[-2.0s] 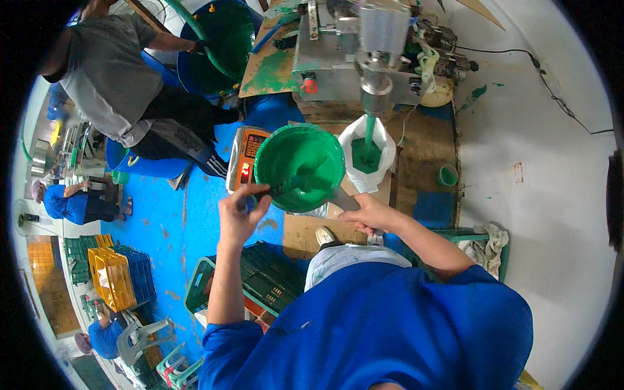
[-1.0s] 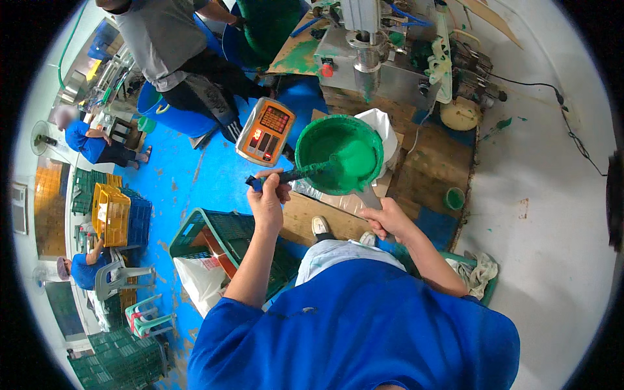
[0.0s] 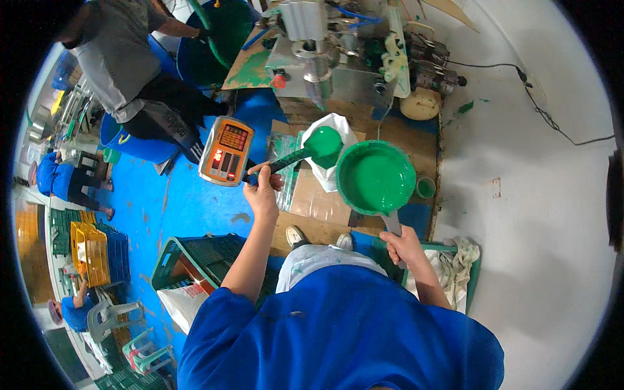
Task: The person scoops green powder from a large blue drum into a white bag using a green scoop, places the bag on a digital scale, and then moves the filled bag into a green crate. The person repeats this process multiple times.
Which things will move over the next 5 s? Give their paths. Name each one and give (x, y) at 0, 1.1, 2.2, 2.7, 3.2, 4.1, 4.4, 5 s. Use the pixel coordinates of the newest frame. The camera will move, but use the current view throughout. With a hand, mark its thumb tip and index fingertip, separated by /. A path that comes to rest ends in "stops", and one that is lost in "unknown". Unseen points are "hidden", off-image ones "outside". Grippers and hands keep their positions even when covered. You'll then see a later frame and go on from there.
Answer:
green scoop with gray handle: (375, 177) (245, 61) stops
black-handled ladle: (297, 156) (242, 44) stops
white bag with red print: (328, 149) (328, 149) (223, 211) (162, 290) (164, 281) stops
white bag with red print: hidden hidden hidden hidden hidden (413, 291) (348, 213) (332, 146)
left hand: (266, 166)/(269, 164) (254, 183)/(256, 185) (200, 229)/(205, 228) (177, 294)/(174, 294) (176, 313)/(174, 314) (324, 232)/(323, 229) (316, 194)/(324, 199) (309, 129)/(302, 131)
right hand: (383, 235)/(389, 240) (269, 126)/(270, 127) (219, 168)/(228, 164) (151, 288)/(148, 281) (149, 252)/(146, 248) (429, 279)/(421, 276) (334, 199)/(326, 205) (362, 144)/(363, 151)

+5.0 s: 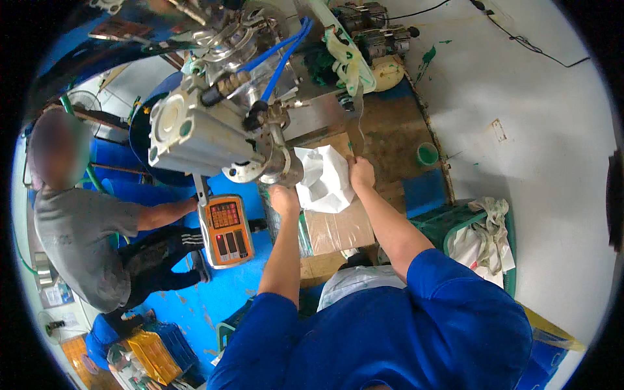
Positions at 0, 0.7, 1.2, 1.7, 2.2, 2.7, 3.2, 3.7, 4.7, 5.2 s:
green scoop with gray handle: (188, 142) (188, 142) (188, 142) (188, 142) (185, 193) (239, 260) (281, 265) (299, 272) (391, 232) (399, 194)
black-handled ladle: (176, 122) (176, 122) (176, 122) (176, 122) (176, 122) (245, 271) (266, 289) (276, 294) (288, 208) (290, 208)
left hand: (291, 174)/(285, 177) (330, 234)/(328, 230) (321, 273)/(317, 266) (298, 295)/(295, 289) (182, 261)/(182, 258) (225, 306)/(222, 308) (231, 309)/(237, 315) (244, 318)/(249, 322) (254, 232)/(260, 238) (261, 232)/(268, 237)
right hand: (351, 158)/(355, 163) (344, 159)/(337, 164) (370, 201)/(369, 208) (215, 184)/(224, 183) (233, 223)/(241, 221) (307, 279)/(313, 270) (346, 282)/(350, 275) (362, 286)/(366, 283) (431, 271)/(435, 266) (428, 240)/(435, 240)

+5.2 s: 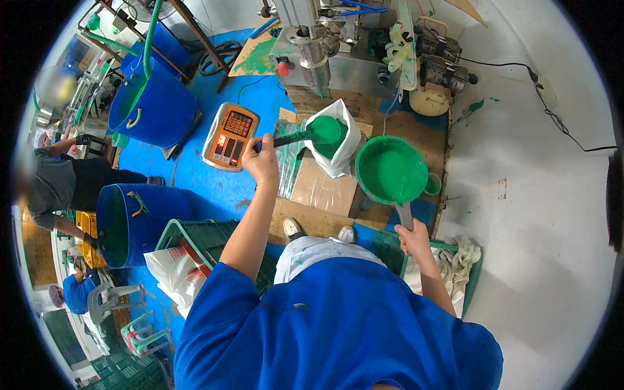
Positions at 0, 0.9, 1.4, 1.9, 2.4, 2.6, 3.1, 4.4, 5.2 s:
green scoop with gray handle: (391, 171) (365, 145) (231, 75) (252, 48) (252, 48) (252, 48) (252, 48) (252, 48) hidden
black-handled ladle: (297, 137) (310, 141) (220, 90) (248, 33) (248, 33) (248, 33) (248, 33) hidden hidden
white bag with red print: (332, 137) (332, 137) (332, 137) (332, 137) (334, 137) (305, 165) (179, 298) hidden hidden
white bag with red print: hidden hidden hidden hidden hidden hidden hidden (420, 319) (324, 178)
left hand: (266, 135)/(269, 143) (273, 139)/(270, 143) (180, 170)/(179, 166) (274, 165)/(275, 169) (318, 159)/(316, 157) (289, 181)/(289, 180) (204, 310)/(203, 303) (216, 261)/(214, 254) (306, 162)/(311, 170)
right hand: (397, 228)/(403, 232) (391, 210)/(397, 212) (252, 121)/(259, 128) (307, 123)/(306, 122) (352, 120)/(356, 117) (332, 137)/(335, 133) (171, 259)/(171, 254) (420, 260)/(422, 272) (330, 170)/(325, 177)

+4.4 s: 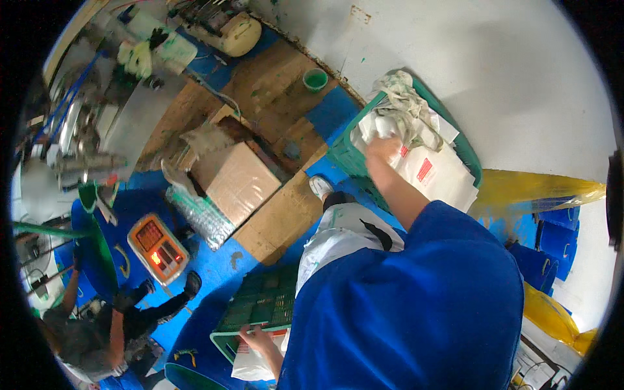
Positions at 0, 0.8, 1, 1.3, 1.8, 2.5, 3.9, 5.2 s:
white bag with red print: (429, 175) (223, 194) (191, 164) (200, 158) (198, 158) (190, 161) stops
crumpled off-white rag: (409, 109) (409, 109) (409, 109) (409, 109) (409, 109) (409, 109) (390, 67) (408, 94)
left hand: (257, 326)/(250, 324) (200, 200)/(211, 198) (167, 176)/(178, 181) (169, 167)/(173, 174) (213, 168)/(215, 161) (242, 195)/(243, 182) (314, 121)/(313, 100) (242, 144)/(242, 136)
right hand: (370, 137)/(384, 142) (216, 183)/(223, 190) (190, 134)/(203, 138) (215, 120)/(223, 125) (194, 125)/(204, 124) (347, 86)/(358, 81) (421, 60)/(424, 57) (277, 166)/(266, 164)

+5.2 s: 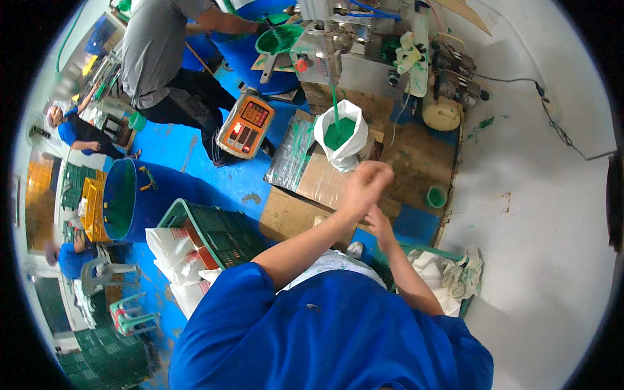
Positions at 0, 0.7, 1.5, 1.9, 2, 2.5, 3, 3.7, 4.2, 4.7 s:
white bag with red print: (341, 135) (341, 135) (336, 143) (242, 178) (197, 200) (173, 259) (185, 255) (192, 258) stops
white bag with red print: hidden hidden hidden hidden hidden hidden hidden (417, 328) (350, 210) (343, 139)
left hand: (389, 178)/(390, 173) (298, 227)/(297, 219) (319, 156)/(315, 155) (225, 178)/(229, 177) (189, 211)/(193, 207) (191, 270)/(192, 267) (195, 282)/(195, 280) (180, 224)/(177, 224) (324, 182)/(333, 187) (321, 119)/(319, 129)
right hand: (373, 207)/(368, 197) (393, 175)/(394, 178) (363, 131)/(368, 128) (261, 139)/(261, 137) (215, 160)/(216, 158) (166, 240)/(165, 239) (178, 233)/(179, 231) (431, 297)/(422, 309) (338, 183)/(333, 190) (373, 129)/(373, 141)

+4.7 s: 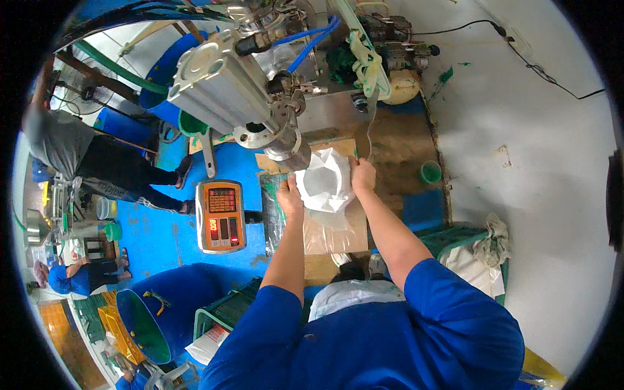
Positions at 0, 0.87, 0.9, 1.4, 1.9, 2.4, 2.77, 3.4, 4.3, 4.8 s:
white bag with red print: (285, 367) (285, 367) (285, 367) (285, 367) (285, 367) (301, 363) (299, 376) hidden hidden hidden
white bag with red print: (244, 357) (244, 357) (244, 357) (244, 357) (244, 357) (260, 351) (266, 359) (255, 359) stops
green crate with cardboard dividers: (226, 317) (226, 317) (226, 317) (226, 317) (226, 317) (245, 348) (251, 343) (245, 343) stops
left hand: (292, 174)/(295, 183) (327, 254)/(329, 247) (322, 263)/(324, 257) (306, 318)/(304, 316) outside (298, 367)/(307, 362) (278, 376)/(285, 374) (306, 304)/(294, 288) (323, 282)/(304, 264) (308, 308)/(293, 295)
right hand: (351, 156)/(356, 167) (360, 154)/(354, 160) (361, 154)/(354, 161) (384, 177)/(383, 184) (300, 259)/(305, 257) (232, 318)/(231, 309) (257, 335)/(253, 324) (255, 286)/(254, 309) (287, 272)/(273, 289) (371, 249)/(378, 247)

